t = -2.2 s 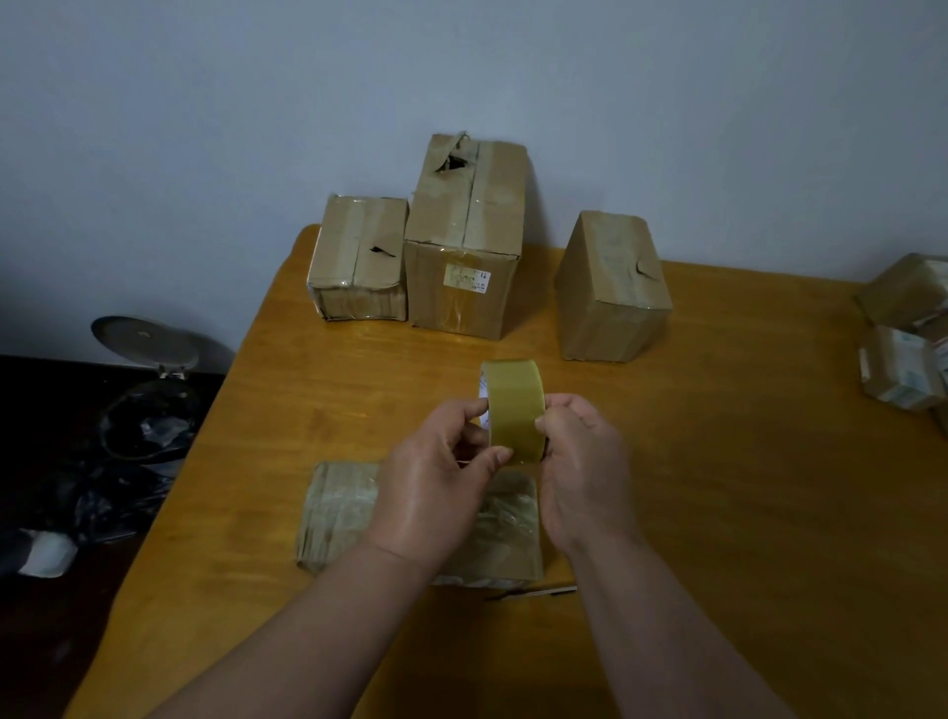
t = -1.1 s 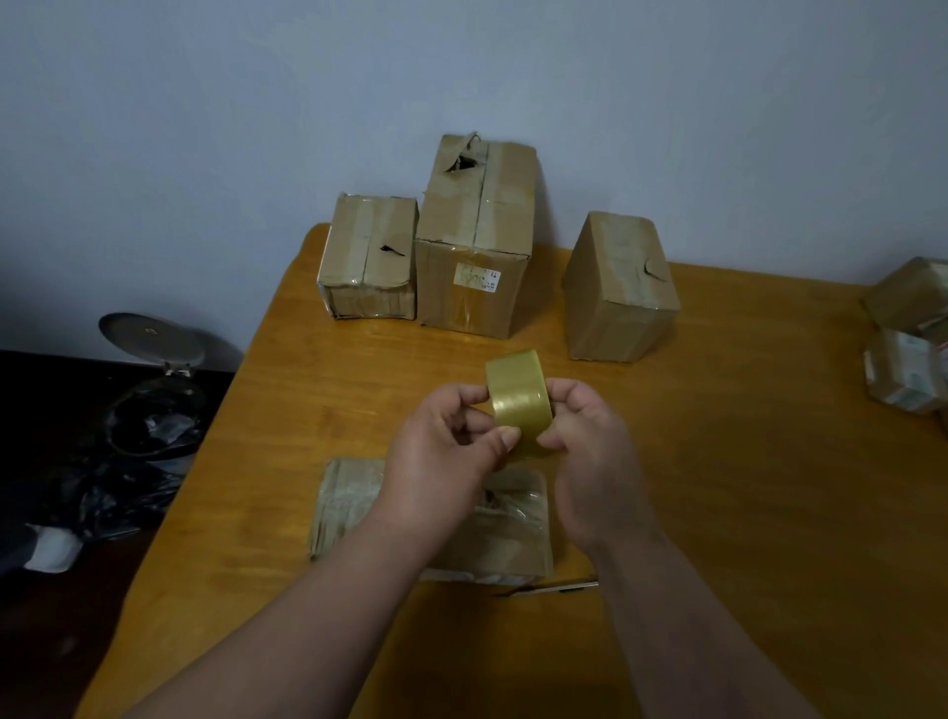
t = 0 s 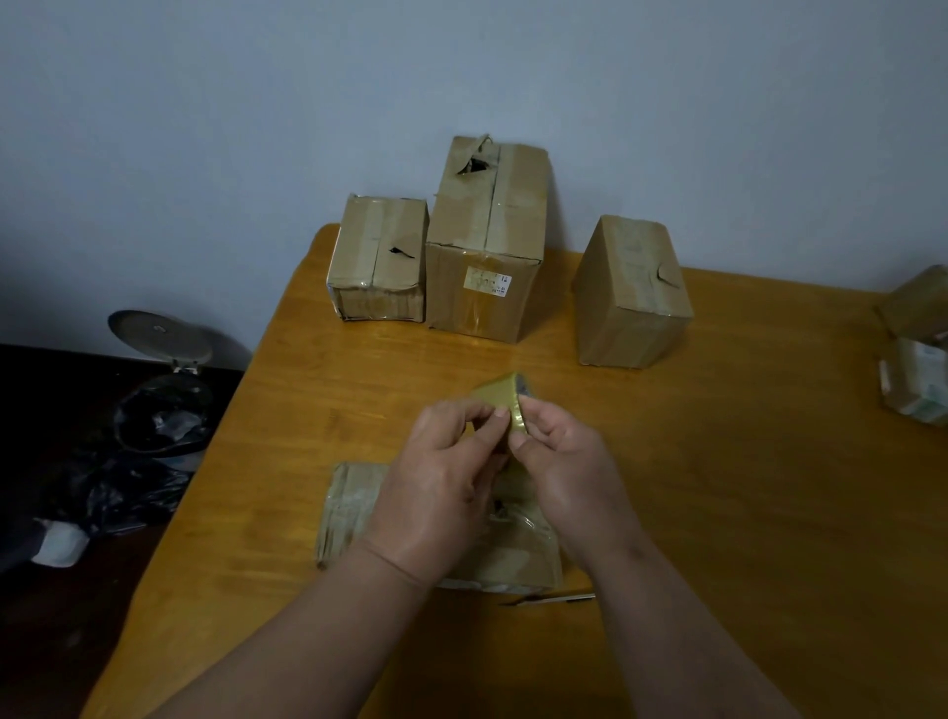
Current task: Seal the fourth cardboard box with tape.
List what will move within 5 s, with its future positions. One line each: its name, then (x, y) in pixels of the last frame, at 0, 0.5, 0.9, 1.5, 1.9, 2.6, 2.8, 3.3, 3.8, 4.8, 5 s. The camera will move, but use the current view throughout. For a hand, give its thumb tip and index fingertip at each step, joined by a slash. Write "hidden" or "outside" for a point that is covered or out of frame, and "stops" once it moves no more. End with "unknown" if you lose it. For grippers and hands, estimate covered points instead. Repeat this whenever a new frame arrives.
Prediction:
roll of yellowish packing tape: (505, 412) (507, 415) (513, 402) (515, 411) (504, 394) (505, 395) (512, 408) (520, 408) (524, 410) (544, 421) (544, 422)
left hand: (494, 446)/(504, 407) (506, 447)/(488, 392) (518, 452)/(522, 428) (503, 401)/(515, 399) (490, 401)/(507, 388) (485, 383)/(494, 396) (481, 380)/(492, 402) (483, 381)/(499, 402) (487, 384)/(500, 408) (499, 386)/(511, 409) (504, 387)/(515, 405)
right hand: (508, 429)/(494, 392) (518, 414)/(505, 408) (534, 390)/(521, 414) (508, 401)/(483, 384) (514, 419)/(480, 399) (518, 423)/(492, 424) (525, 421)/(505, 432) (509, 429)/(501, 418) (538, 435)/(501, 411) (583, 409)/(535, 411) (564, 407)/(539, 420)

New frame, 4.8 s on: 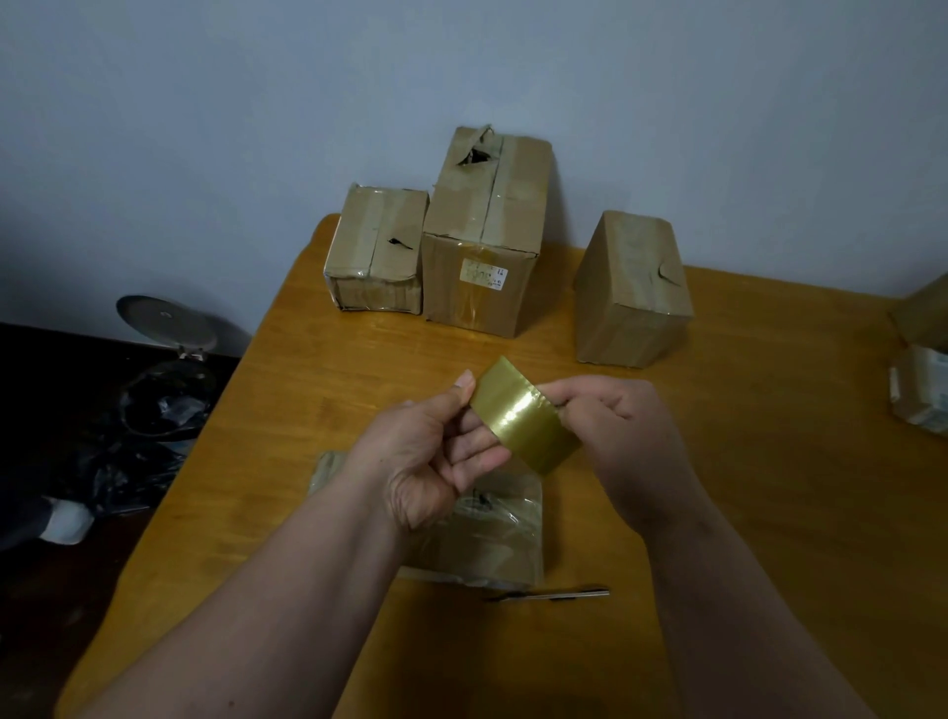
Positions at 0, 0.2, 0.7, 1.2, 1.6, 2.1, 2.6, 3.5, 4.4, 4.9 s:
roll of yellowish packing tape: (524, 415) (525, 416) (523, 419) (519, 414) (523, 409) (521, 412) (518, 403) (533, 399) (533, 392) (534, 401)
left hand: (482, 378)/(494, 402) (487, 379)/(497, 398) (482, 384)/(497, 408) (477, 379)/(488, 399) (477, 378)/(487, 399) (480, 378)/(492, 402) (471, 373)/(485, 390) (518, 397)/(517, 355) (511, 400)/(519, 393) (516, 408)/(506, 368)
right hand: (562, 403)/(514, 404) (545, 401)/(519, 414) (544, 414)/(518, 425) (545, 408)/(516, 418) (560, 413)/(514, 395) (549, 403)/(552, 443) (556, 429)/(511, 405) (534, 401)/(510, 393) (519, 416)/(500, 409) (543, 395)/(518, 387)

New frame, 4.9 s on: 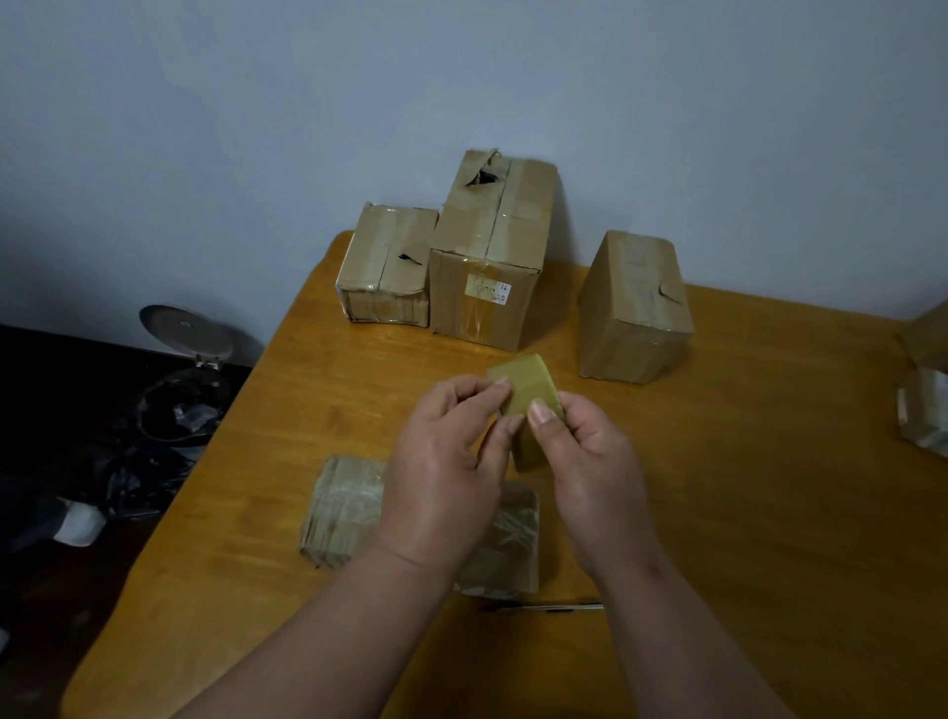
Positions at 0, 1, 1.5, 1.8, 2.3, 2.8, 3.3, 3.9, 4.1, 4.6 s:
roll of yellowish packing tape: (527, 408) (533, 398) (526, 402) (529, 411) (521, 420) (512, 440) (506, 441) (502, 433) (505, 446) (482, 455)
left hand: (511, 414)/(502, 376) (503, 408)/(508, 391) (497, 408)/(496, 393) (495, 420)/(499, 407) (475, 419)/(477, 398) (456, 432)/(452, 429) (461, 419)/(462, 426) (473, 372)/(472, 387) (476, 372)/(481, 386) (448, 381)/(443, 410)
right hand: (536, 402)/(512, 394) (524, 409)/(510, 401) (517, 413)/(504, 405) (517, 420)/(499, 420) (493, 433)/(487, 442) (481, 464)/(476, 461) (484, 451)/(481, 453) (476, 459)/(494, 477) (467, 487)/(497, 516) (438, 497)/(463, 512)

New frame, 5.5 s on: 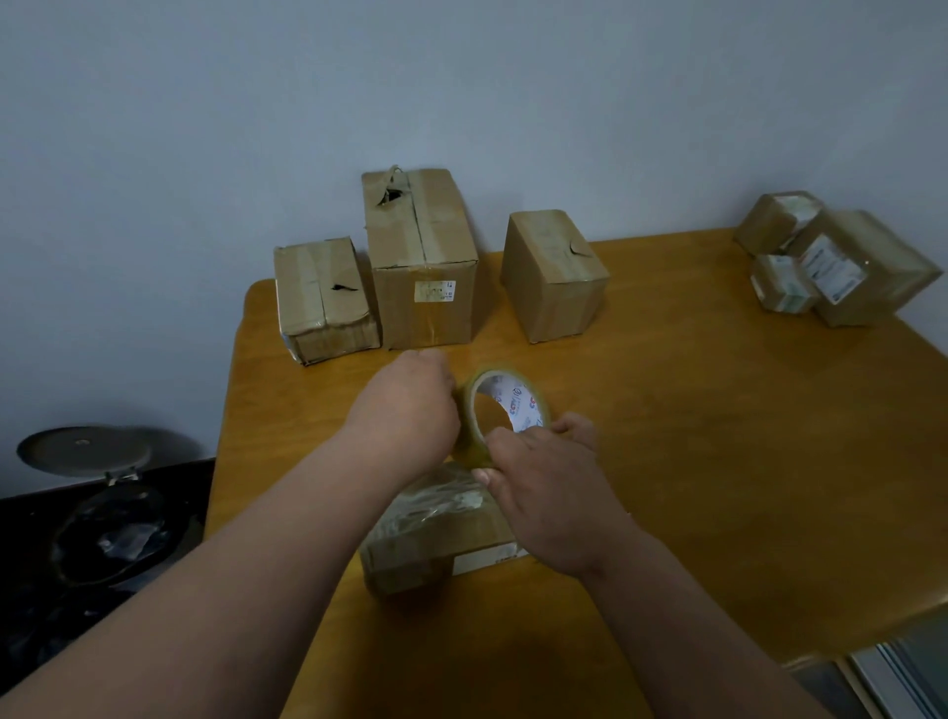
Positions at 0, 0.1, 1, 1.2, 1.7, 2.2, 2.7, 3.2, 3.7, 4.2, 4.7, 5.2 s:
roll of yellowish packing tape: (501, 417) (502, 416) (497, 420) (498, 413) (528, 416) (525, 426) (522, 422) (522, 409) (517, 412) (517, 424) (520, 429) (514, 533)
left hand: (436, 379)/(442, 388) (447, 373)/(452, 395) (488, 389)/(467, 409) (481, 384)/(463, 409) (494, 407)/(474, 421) (487, 415)/(486, 402) (481, 413)/(480, 407) (486, 401)/(489, 387) (478, 387)/(471, 415) (503, 410)/(481, 423) (518, 389)/(496, 416) (472, 428)/(471, 417)
right hand: (484, 461)/(500, 470) (486, 460)/(507, 465) (471, 458)/(491, 479) (478, 455)/(495, 472) (507, 465)/(503, 468) (502, 481)/(502, 481) (497, 475)/(497, 473) (496, 451)/(499, 458) (491, 462)/(500, 462) (473, 472)/(482, 470) (502, 424)/(510, 421) (516, 527)/(496, 524)

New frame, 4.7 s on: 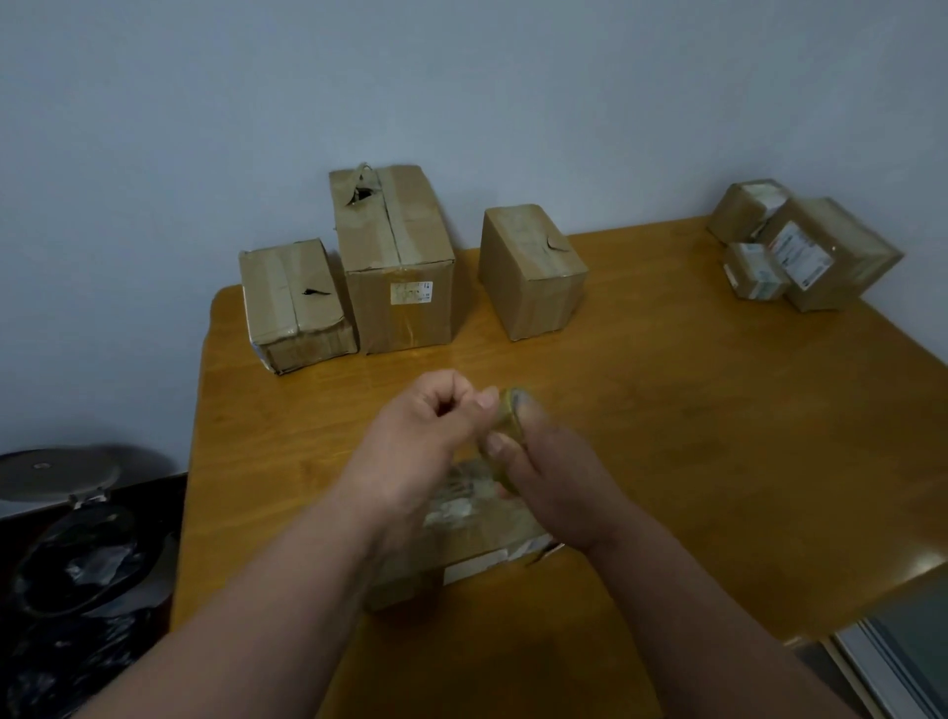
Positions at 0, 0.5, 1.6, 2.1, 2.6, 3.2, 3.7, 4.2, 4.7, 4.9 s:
roll of yellowish packing tape: (508, 437) (507, 546) (536, 579) (538, 589) (531, 597) (535, 581) (585, 543) (569, 500) (454, 539) (422, 544)
long cardboard box with white shipping labels: (449, 529) (449, 529) (449, 529) (449, 529) (451, 533) (443, 525) (441, 531) (432, 590) (425, 621) (416, 629)
left hand: (504, 398)/(483, 428) (458, 437)/(457, 426) (473, 438)/(478, 439) (460, 459)/(472, 430) (499, 485)/(490, 427) (493, 562)/(483, 448) (469, 512)/(447, 440) (440, 580)/(466, 541) (391, 559)/(385, 508) (442, 588)/(403, 527)
right hand: (489, 431)/(496, 428) (509, 540)/(488, 536) (526, 561)/(518, 557) (515, 573)/(516, 573) (518, 574)/(506, 582) (535, 556)/(513, 573) (583, 505)/(610, 532) (593, 500)/(594, 501) (447, 503)/(455, 517) (417, 502)/(414, 518)

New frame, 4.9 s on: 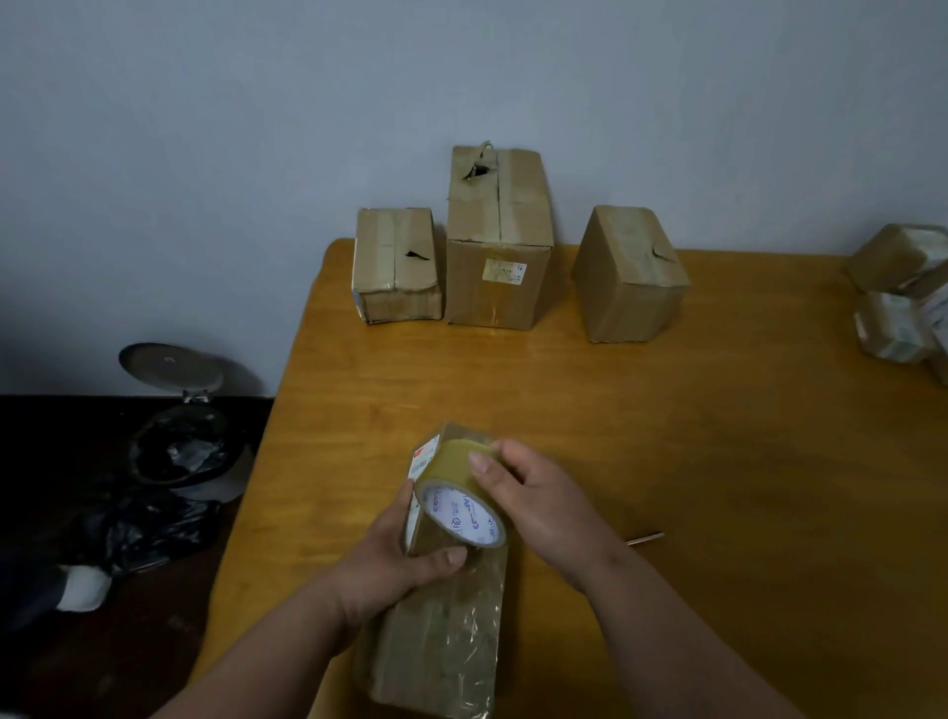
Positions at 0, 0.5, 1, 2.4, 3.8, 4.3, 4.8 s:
roll of yellowish packing tape: (464, 494) (543, 522) (538, 479) (502, 508) (514, 515) (498, 513) (454, 483)
long cardboard box with white shipping labels: (438, 575) (412, 554) (418, 541) (390, 541) (399, 545) (391, 559) (398, 559)
left hand: (471, 543)/(448, 481) (416, 531)/(411, 496) (396, 512)/(430, 517) (404, 480)/(408, 504) (406, 535)/(402, 511) (387, 488)/(394, 513) (376, 477)/(365, 450)
right hand: (468, 455)/(461, 469) (522, 497)/(552, 515) (548, 469)/(534, 473) (495, 495)/(503, 515) (474, 489)/(504, 497) (485, 503)/(496, 506) (429, 479)/(443, 470)

